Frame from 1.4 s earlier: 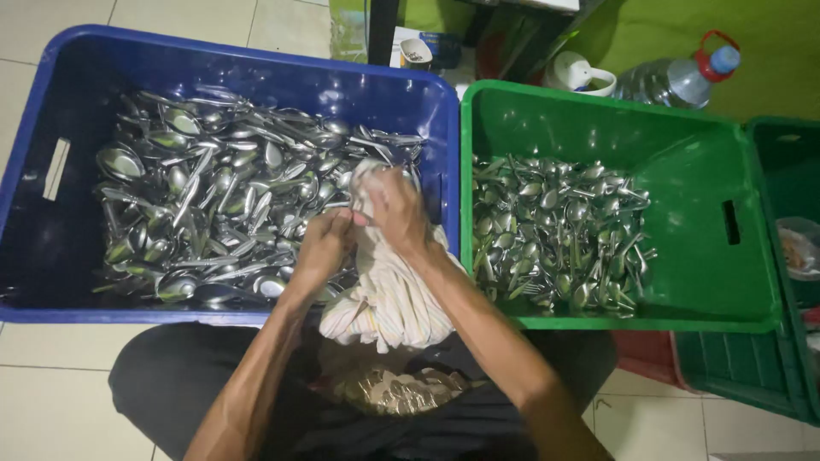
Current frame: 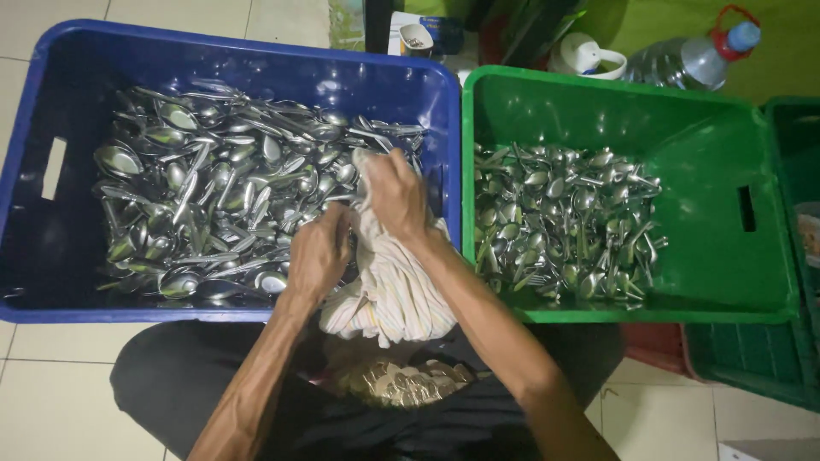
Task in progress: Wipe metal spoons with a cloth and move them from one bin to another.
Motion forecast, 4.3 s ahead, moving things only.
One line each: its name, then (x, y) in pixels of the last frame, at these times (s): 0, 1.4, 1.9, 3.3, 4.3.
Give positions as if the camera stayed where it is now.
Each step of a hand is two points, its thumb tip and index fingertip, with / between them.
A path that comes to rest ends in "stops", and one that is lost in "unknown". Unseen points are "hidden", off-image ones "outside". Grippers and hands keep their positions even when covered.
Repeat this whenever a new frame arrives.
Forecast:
white striped cloth: (387, 282) (386, 298) (378, 299) (380, 297) (385, 288)
metal spoon: (343, 200) (329, 197) (326, 201) (281, 168) (345, 193)
left hand: (345, 223)/(351, 224) (312, 188)/(327, 177) (291, 172)/(315, 159) (291, 172)/(308, 167) (341, 211)/(353, 202)
right hand: (366, 163)/(363, 165) (331, 237)/(328, 237) (344, 221)/(339, 221) (343, 214)/(340, 218) (362, 186)/(358, 186)

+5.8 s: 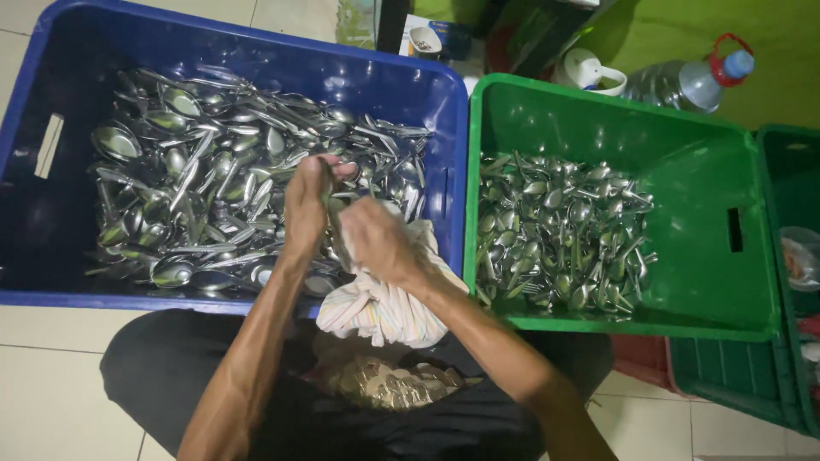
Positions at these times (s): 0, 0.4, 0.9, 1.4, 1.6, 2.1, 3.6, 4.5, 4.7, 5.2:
white striped cloth: (387, 295) (383, 296) (386, 295) (392, 258) (399, 252) (394, 251) (390, 281) (378, 282) (373, 284) (374, 289)
metal spoon: (336, 192) (340, 193) (323, 163) (341, 154) (382, 165) (329, 141) (349, 192) (312, 195) (217, 174) hidden
left hand: (311, 157)/(338, 157) (330, 175)/(340, 165) (365, 186)/(377, 193) (357, 190)/(363, 192) (379, 200)/(378, 202) (340, 173)/(360, 176) (363, 215)/(366, 207) (298, 162)/(321, 167) (185, 155)/(203, 150) (400, 168)/(401, 154)
right hand: (345, 221)/(341, 218) (350, 218)/(347, 214) (357, 217)/(353, 225) (401, 179)/(405, 167) (417, 154)/(417, 135) (415, 194)/(427, 134) (369, 183)/(371, 171) (341, 231)/(339, 227) (329, 245)/(356, 252) (330, 252)/(342, 249)

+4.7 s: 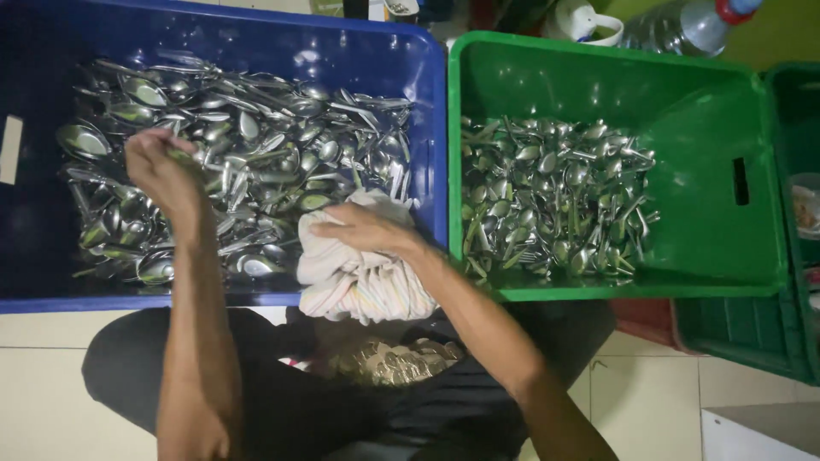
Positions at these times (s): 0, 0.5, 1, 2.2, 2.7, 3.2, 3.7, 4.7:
white striped cloth: (364, 266) (369, 267) (359, 281) (372, 255) (375, 255) (368, 261) (378, 251) (375, 263)
metal spoon: hidden hidden hidden (310, 162) (313, 198) (302, 181) (355, 95) (315, 130)
left hand: (148, 141)/(166, 134) (387, 140)/(388, 124) (366, 129)/(355, 151) (298, 169)/(298, 171) (277, 178)/(284, 171) (274, 169)/(281, 165) (371, 207)/(360, 202) (337, 165)/(351, 179)
right hand: (315, 228)/(345, 234) (321, 232)/(335, 228) (315, 242)/(320, 237) (344, 149)/(338, 125) (356, 176)/(346, 178) (334, 214)/(336, 215) (355, 140)/(366, 133) (339, 174)/(340, 174)

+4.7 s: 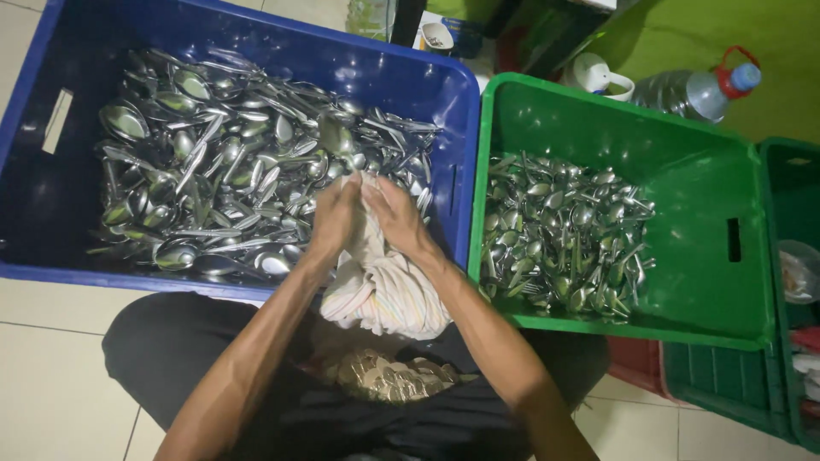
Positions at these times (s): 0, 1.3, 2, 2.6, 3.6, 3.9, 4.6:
white striped cloth: (382, 279) (387, 268) (391, 258) (395, 266) (392, 257) (389, 260) (379, 273)
metal spoon: (341, 149) (369, 182) (365, 167) (382, 187) (371, 163) (382, 167) (312, 212)
left hand: (357, 182)/(367, 197) (366, 192)/(369, 213) (353, 193)/(367, 198) (368, 212)/(368, 211) (357, 194)/(371, 205) (373, 200)/(383, 215) (252, 140)/(302, 146)
right hand: (358, 191)/(358, 191) (379, 160)/(378, 152) (416, 151)/(412, 139) (406, 152)/(401, 153) (427, 159)/(418, 160) (397, 152)/(389, 153) (366, 193)/(360, 199)

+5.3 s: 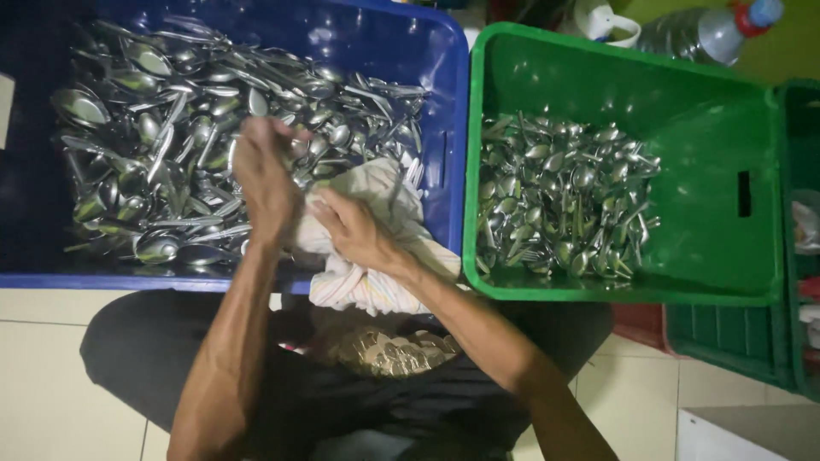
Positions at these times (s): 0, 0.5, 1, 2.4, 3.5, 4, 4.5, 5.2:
white striped cloth: (378, 243) (366, 243) (404, 191) (484, 242) (464, 246) (482, 250) (480, 246) (474, 251)
metal spoon: (292, 173) (452, 84) hidden hidden hidden hidden hidden hidden
metal spoon: hidden hidden hidden hidden (284, 161) (334, 163) (337, 164) (346, 153)
left hand: (261, 117)/(298, 135) (369, 51)/outside (365, 175)/(372, 184) (375, 183)/(371, 172) (292, 203)/(284, 181) (322, 176)/(339, 192) (328, 175)/(340, 192) (329, 178)/(335, 186)
right hand: (319, 212)/(312, 200) (310, 232)/(311, 210) (484, 91)/(487, 46) (451, 99)/(448, 101) (417, 83)/(416, 78) (354, 139)/(351, 132) (357, 131)/(360, 121) (366, 125)/(356, 118)

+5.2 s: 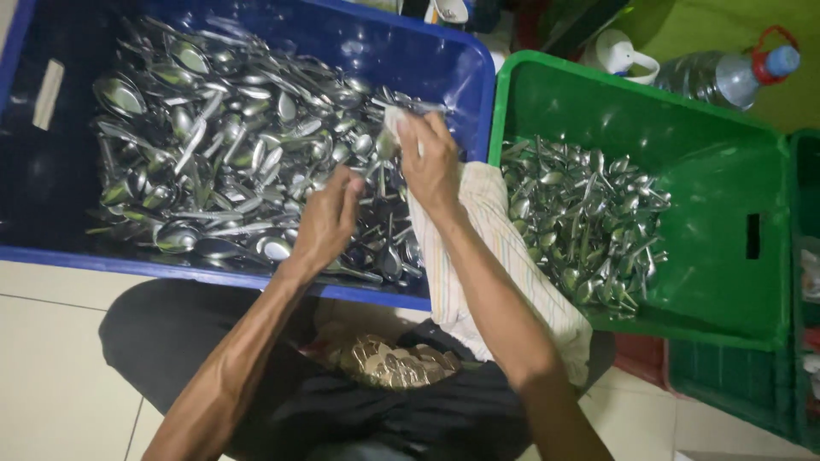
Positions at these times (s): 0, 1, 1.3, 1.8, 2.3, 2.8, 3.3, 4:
metal spoon: (377, 156) (385, 149) (367, 120) (349, 147) (312, 165) (339, 161) (358, 135) (366, 150)
left hand: (359, 179)/(362, 188) (376, 184)/(379, 210) (366, 171)/(373, 192) (365, 147)/(347, 126) (277, 106)/(309, 138) (319, 127)/(335, 134) (340, 157)/(361, 178) (361, 180)/(366, 182)
right hand: (399, 131)/(389, 124) (404, 130)/(398, 129) (407, 137)/(401, 134) (362, 195)/(355, 191) (356, 202)/(354, 215) (347, 194)/(350, 207) (391, 149)/(390, 141) (372, 156)/(367, 139)

